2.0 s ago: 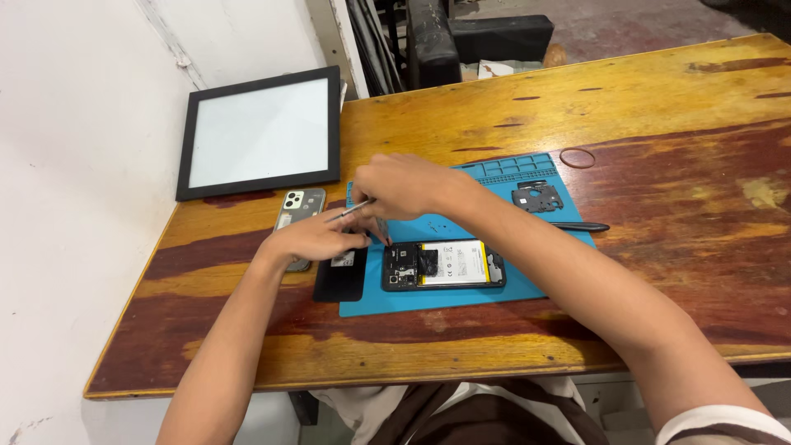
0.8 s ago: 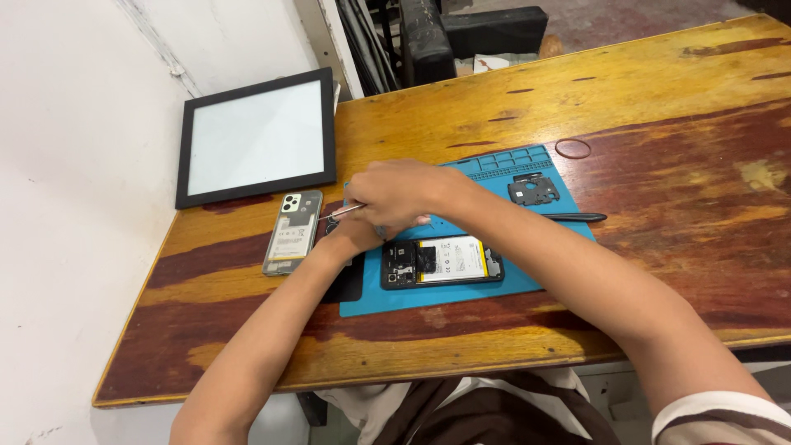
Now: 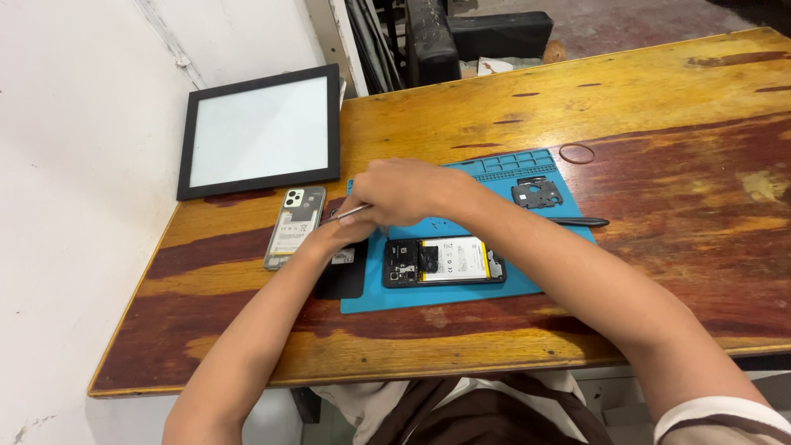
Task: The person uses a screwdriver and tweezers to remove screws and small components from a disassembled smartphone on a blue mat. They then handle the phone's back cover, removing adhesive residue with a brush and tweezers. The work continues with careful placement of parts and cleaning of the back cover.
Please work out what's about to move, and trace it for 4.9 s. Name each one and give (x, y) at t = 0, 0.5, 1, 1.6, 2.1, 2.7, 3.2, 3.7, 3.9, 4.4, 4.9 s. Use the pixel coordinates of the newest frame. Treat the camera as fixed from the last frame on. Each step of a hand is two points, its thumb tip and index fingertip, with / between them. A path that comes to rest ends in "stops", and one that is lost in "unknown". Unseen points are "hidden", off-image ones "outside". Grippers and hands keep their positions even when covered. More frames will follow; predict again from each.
gray precision screwdriver: (379, 225) (412, 159) (384, 148) (383, 152) (382, 156) (376, 237) (377, 245) (377, 248) (375, 252) hidden hidden
metal tweezers: (349, 213) (392, 121) (378, 118) (376, 123) (367, 127) (339, 214) (338, 223) (337, 230) (334, 235) (336, 248) (339, 251)
left hand: (387, 202)/(395, 201) (372, 179)/(374, 193) (356, 164)/(366, 186) (359, 165)/(366, 185) (368, 173)/(368, 194) (353, 275)/(388, 224) (348, 292)/(380, 271) (349, 294)/(382, 271) (347, 299)/(376, 274) (345, 240)/(351, 242) (370, 235)/(383, 209)
right hand: (349, 222)/(349, 221) (380, 137)/(410, 149) (360, 130)/(388, 137) (361, 135)/(387, 139) (366, 135)/(388, 139) (340, 224)/(373, 231) (335, 238)/(377, 240) (333, 245)/(374, 241) (335, 250)/(365, 244) (336, 260)/(335, 252) (343, 264)/(360, 255)

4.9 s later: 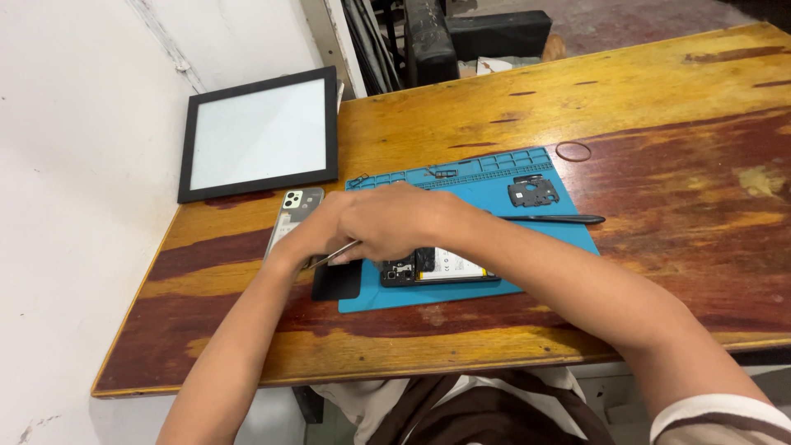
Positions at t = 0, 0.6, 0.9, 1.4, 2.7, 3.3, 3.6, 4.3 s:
metal tweezers: (336, 252) (352, 258) (352, 260) (352, 270) (419, 139) stops
left hand: (368, 235)/(380, 210) (394, 242)/(407, 211) (397, 238)/(411, 215) (403, 243)/(413, 217) (370, 171)/(374, 192) (368, 167)/(377, 193) (377, 174)/(382, 196) (372, 168)/(383, 197)
right hand: (341, 265)/(358, 256) (368, 259)/(375, 236) (369, 254)/(373, 235) (385, 259)/(371, 250) (414, 148)/(413, 128) (410, 154)/(403, 135) stops

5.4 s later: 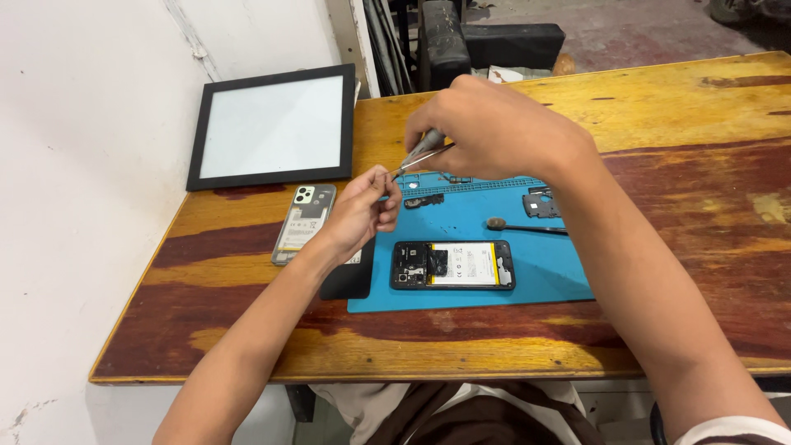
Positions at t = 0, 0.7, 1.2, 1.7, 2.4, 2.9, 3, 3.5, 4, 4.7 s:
gray precision screwdriver: (425, 145) (418, 149) (420, 149) (429, 154) (422, 195) (421, 196) (420, 197) (418, 197) (416, 200) hidden
metal tweezers: (426, 156) (417, 163) (418, 163) (424, 168) (409, 208) (408, 211) (408, 211) (407, 214) (405, 217) (400, 217)
left hand: (384, 171)/(387, 192) (385, 173)/(390, 194) (387, 175)/(391, 195) (404, 183)/(403, 204) (402, 234)/(419, 243) (403, 238)/(419, 243) (402, 238)/(418, 243) (401, 239)/(418, 244) (403, 235)/(417, 243) (423, 223)/(415, 225)
right hand: (422, 169)/(416, 148) (415, 172)/(410, 154) (418, 170)/(411, 151) (426, 175)/(421, 161) (425, 219)/(428, 213) (423, 223)/(428, 218) (423, 223)/(426, 217) (427, 222)/(421, 217) (421, 224)/(429, 220) (414, 226)/(426, 209)

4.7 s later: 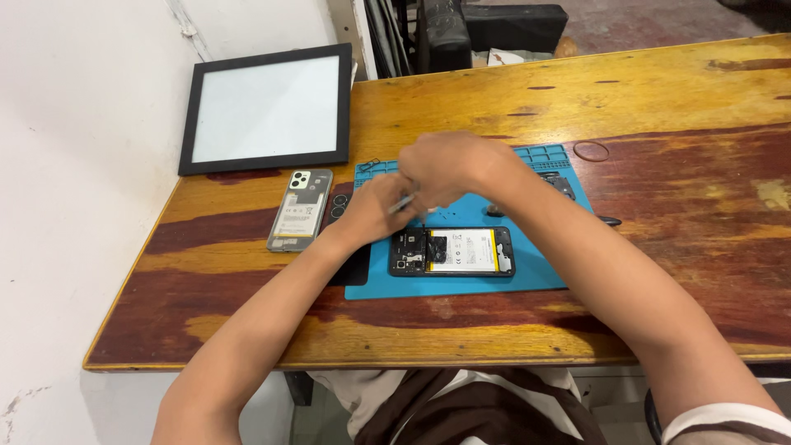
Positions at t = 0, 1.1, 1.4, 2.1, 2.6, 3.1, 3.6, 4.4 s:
gray precision screwdriver: hidden (421, 212) (423, 210) (423, 214) (421, 160) (421, 141) (420, 141) (427, 142)
metal tweezers: (400, 204) (403, 211) (404, 207) (403, 210) (404, 177) (406, 155) stops
left hand: (424, 211)/(415, 213) (394, 166)/(396, 181) (389, 162)/(388, 185) (393, 168)/(392, 189) (396, 166)/(393, 191) (396, 164)/(399, 191) (396, 164)/(398, 190) (405, 169)/(410, 190)
right hand: (415, 213)/(427, 197) (428, 217)/(420, 194) (430, 212)/(424, 197) (426, 216)/(430, 196) (422, 182)/(423, 163) (423, 159)/(419, 139) stops

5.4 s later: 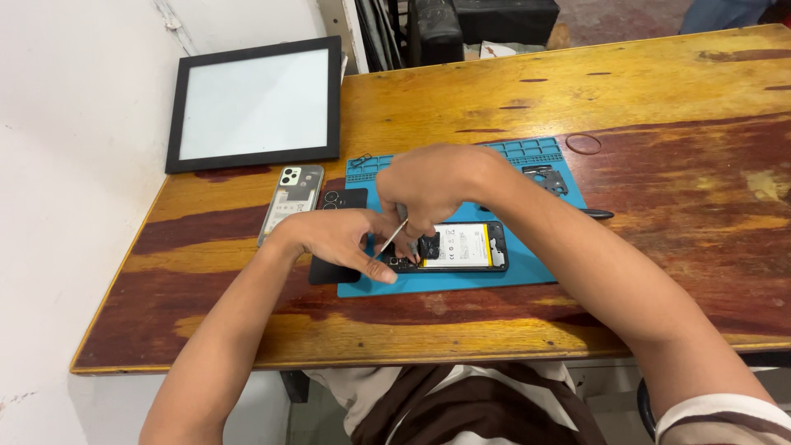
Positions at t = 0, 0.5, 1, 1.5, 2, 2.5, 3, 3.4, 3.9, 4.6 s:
gray precision screwdriver: (403, 215) (406, 230) (410, 227) (416, 205) (423, 181) (430, 152) (426, 144) (427, 143) (426, 144) (455, 183)
metal tweezers: (393, 236) (397, 242) (400, 245) (398, 247) (396, 249) (416, 172) (415, 163) (416, 163) (414, 165) (434, 201)
left hand: (393, 286)/(408, 260) (380, 213)/(388, 214) (384, 215)/(387, 206) (419, 216)/(426, 186) (420, 205)/(421, 190) (385, 156)/(384, 178) (390, 170)/(380, 182) (389, 163)/(380, 182) (392, 164)/(383, 183) (396, 190)/(393, 194)
right hand: (412, 243)/(410, 243) (407, 248)/(417, 225) (409, 255)/(409, 226) (407, 254)/(408, 228) (414, 250)/(431, 224) (437, 171)/(431, 151) (437, 162)/(426, 138) (437, 163)/(426, 139) (436, 165)/(425, 141) (458, 204)/(459, 189)

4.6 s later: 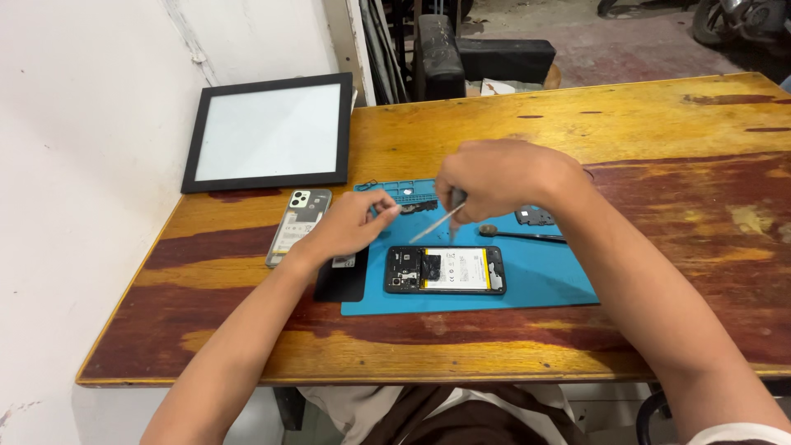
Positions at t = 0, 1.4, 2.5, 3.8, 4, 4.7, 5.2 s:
gray precision screwdriver: (456, 208) (514, 212) (508, 208) stops
metal tweezers: (436, 224) (503, 215) (496, 213) stops
left hand: (399, 213)/(396, 216) (404, 232)/(400, 227) stops
right hand: (459, 227)/(460, 213) (513, 221)/(510, 212) (505, 220)/(506, 213) (514, 221)/(506, 212) (512, 223)/(507, 214) stops

